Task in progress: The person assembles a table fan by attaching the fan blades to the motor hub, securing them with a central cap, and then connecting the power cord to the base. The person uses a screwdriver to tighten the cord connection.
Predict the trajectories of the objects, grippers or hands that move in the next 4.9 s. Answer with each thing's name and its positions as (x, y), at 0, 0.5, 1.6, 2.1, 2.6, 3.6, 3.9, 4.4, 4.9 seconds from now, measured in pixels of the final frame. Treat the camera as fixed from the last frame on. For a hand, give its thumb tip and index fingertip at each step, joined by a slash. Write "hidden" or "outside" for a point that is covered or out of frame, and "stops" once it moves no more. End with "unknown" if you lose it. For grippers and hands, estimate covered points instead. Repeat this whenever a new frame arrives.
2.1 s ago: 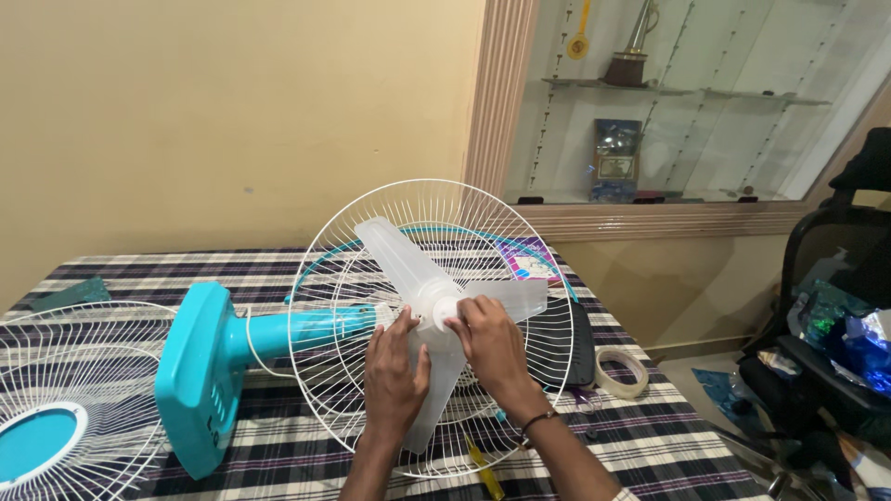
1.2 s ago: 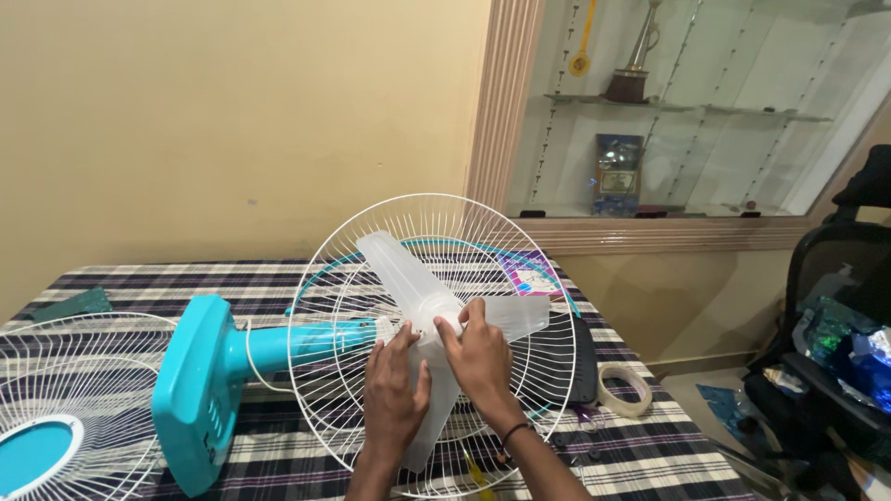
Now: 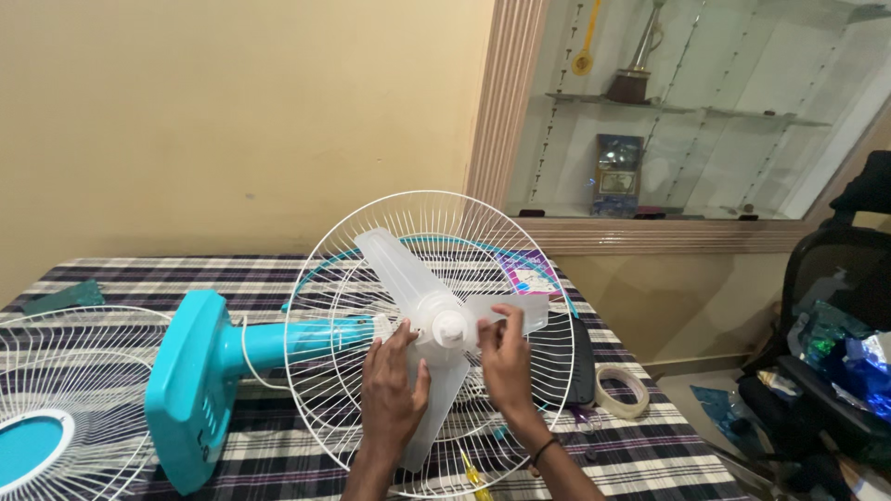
left hand: (422, 363)/(403, 320) (423, 363)/(405, 321) (423, 359)/(406, 317) (451, 342)/(453, 308) (446, 338)/(451, 326) (458, 355)/(449, 325) (471, 340)/(443, 317) (470, 322)/(437, 345) (463, 349)/(447, 317)
right hand: (482, 316)/(489, 308) (435, 325)/(465, 341) (470, 363)/(479, 346) (459, 389)/(478, 397) (470, 384)/(476, 391) stops

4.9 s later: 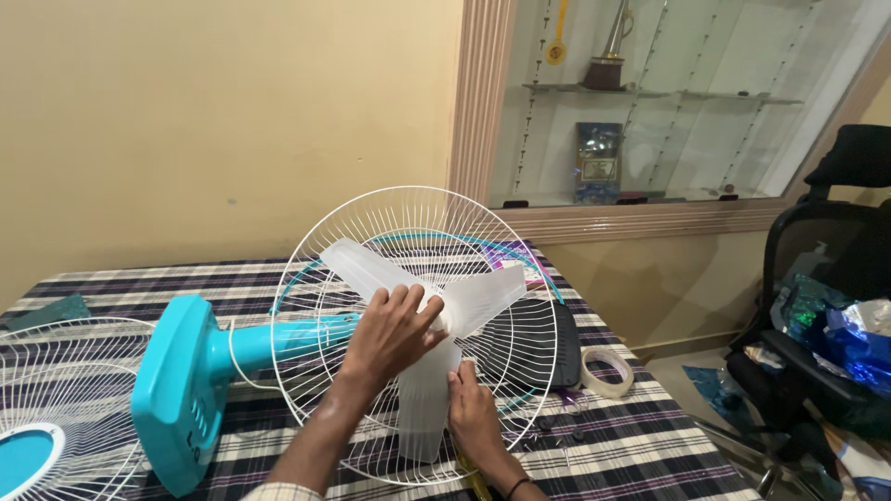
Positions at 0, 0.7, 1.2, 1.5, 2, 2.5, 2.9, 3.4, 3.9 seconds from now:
left hand: (444, 336)/(426, 306) (450, 322)/(411, 325) (459, 324)/(418, 337) (443, 338)/(417, 302) (456, 330)/(422, 311) (451, 310)/(421, 333) (448, 335)/(413, 320) (453, 325)/(413, 321) (450, 318)/(416, 330)

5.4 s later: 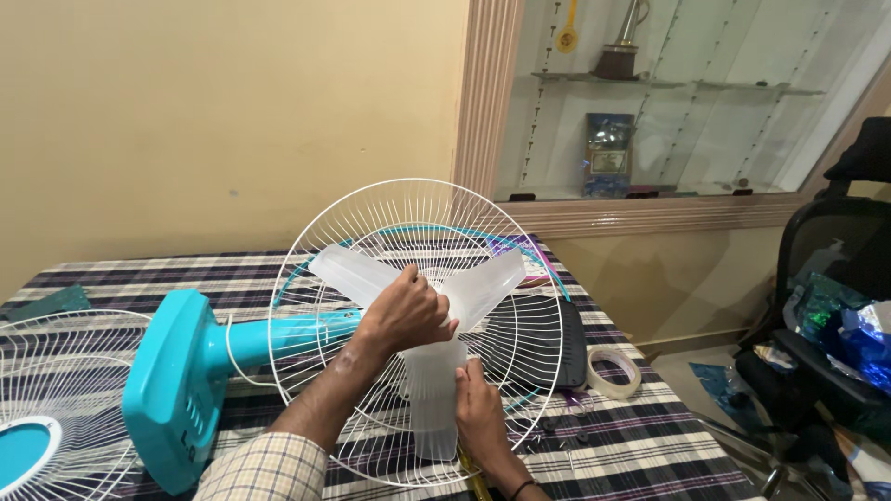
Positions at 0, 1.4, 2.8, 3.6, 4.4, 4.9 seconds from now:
left hand: (455, 320)/(413, 315) (455, 329)/(418, 313) (451, 323)/(409, 331) (453, 327)/(413, 311) (454, 315)/(418, 333) (453, 318)/(422, 329)

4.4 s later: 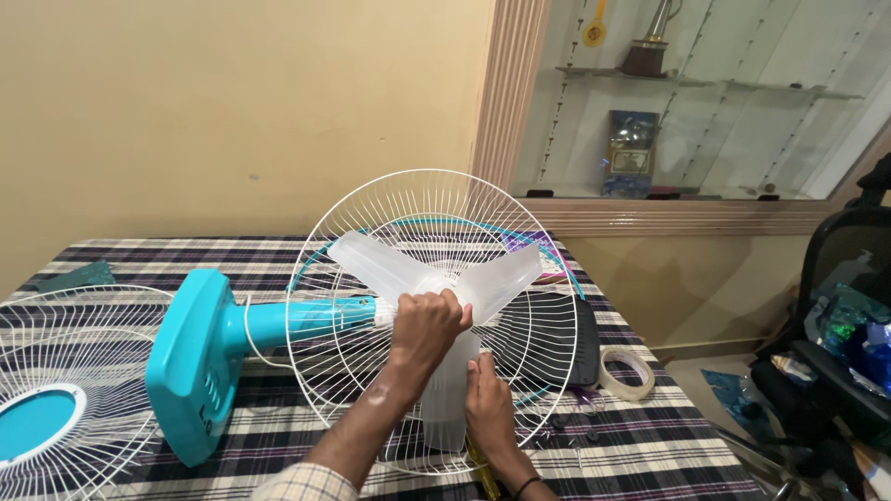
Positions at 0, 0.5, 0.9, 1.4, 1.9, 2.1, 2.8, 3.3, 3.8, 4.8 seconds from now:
yellow screwdriver: (483, 470) (483, 470) (483, 470) (483, 470) (483, 470) (483, 470) (483, 470) (483, 470) (483, 470) (479, 444)
left hand: (471, 306)/(434, 322) (470, 309)/(438, 318) (450, 349)/(428, 340) (377, 339)/(362, 335) (319, 339)/(270, 325) (320, 339)/(316, 335) (320, 338)/(322, 335) (315, 333)/(325, 332) (305, 348)/(309, 326) (483, 439)/(485, 431)
right hand: (471, 362)/(470, 370) (473, 363)/(471, 374) (473, 361)/(470, 369) (472, 359)/(466, 369) (469, 363)/(465, 376) (477, 357)/(482, 354) (549, 341)/(558, 338) (566, 338)/(560, 338) (568, 328)/(555, 332) (548, 354)/(555, 340)

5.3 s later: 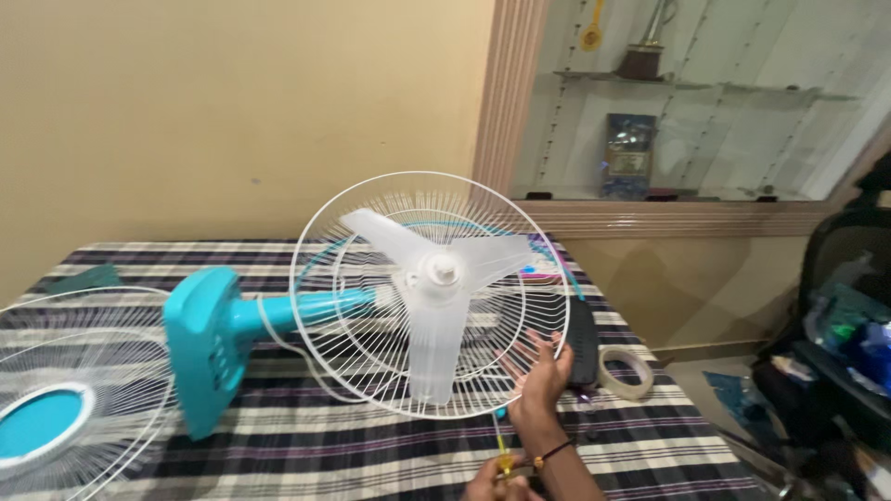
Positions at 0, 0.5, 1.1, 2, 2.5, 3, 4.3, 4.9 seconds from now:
turquoise table fan with white rear grille: (383, 296) (384, 295) (384, 293) (387, 296) (390, 291) stops
yellow screwdriver: (503, 454) (457, 444) (293, 373) (247, 308) hidden hidden (459, 458) (430, 473)
left hand: (516, 463)/(517, 442) (447, 456)/(449, 448) (303, 366)/(310, 370) (295, 329)/(273, 306) (299, 326)/(283, 283) (332, 320)/(306, 302) (470, 459)/(468, 439) (303, 318)/(297, 283)
right hand: (542, 342)/(549, 331) (551, 342)/(552, 330) (558, 336)/(552, 332) (569, 325)/(536, 335) (557, 339)/(531, 340) (554, 339)/(527, 336) (548, 348)/(526, 349) (523, 347)/(524, 346)

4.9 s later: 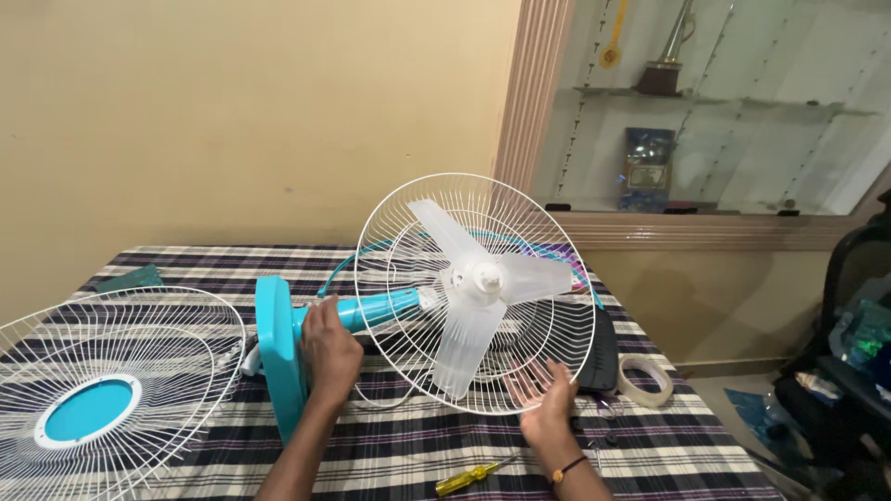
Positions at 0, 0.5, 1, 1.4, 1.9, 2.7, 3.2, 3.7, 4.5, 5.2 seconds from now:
turquoise table fan with white rear grille: (426, 298) (430, 295) (426, 300) (426, 301) (427, 299) (424, 291) (417, 287) (420, 289) (425, 291) (427, 280)
left hand: (339, 326)/(333, 291) (357, 314)/(350, 297) (361, 322)/(348, 297) (361, 323)/(346, 295) (363, 308)/(353, 309) (363, 315)/(348, 304) (373, 318)/(347, 302) (401, 343)/(351, 305) (354, 376)/(322, 346) (366, 384)/(327, 352)
right hand: (550, 360)/(549, 359) (530, 378)/(530, 378) (534, 376)/(551, 365) (516, 386)/(530, 377) (533, 368)/(545, 371) (532, 365)/(555, 348) (529, 340)/(546, 319) (529, 340)/(547, 330) (524, 367)/(546, 355) (519, 349)/(530, 334)

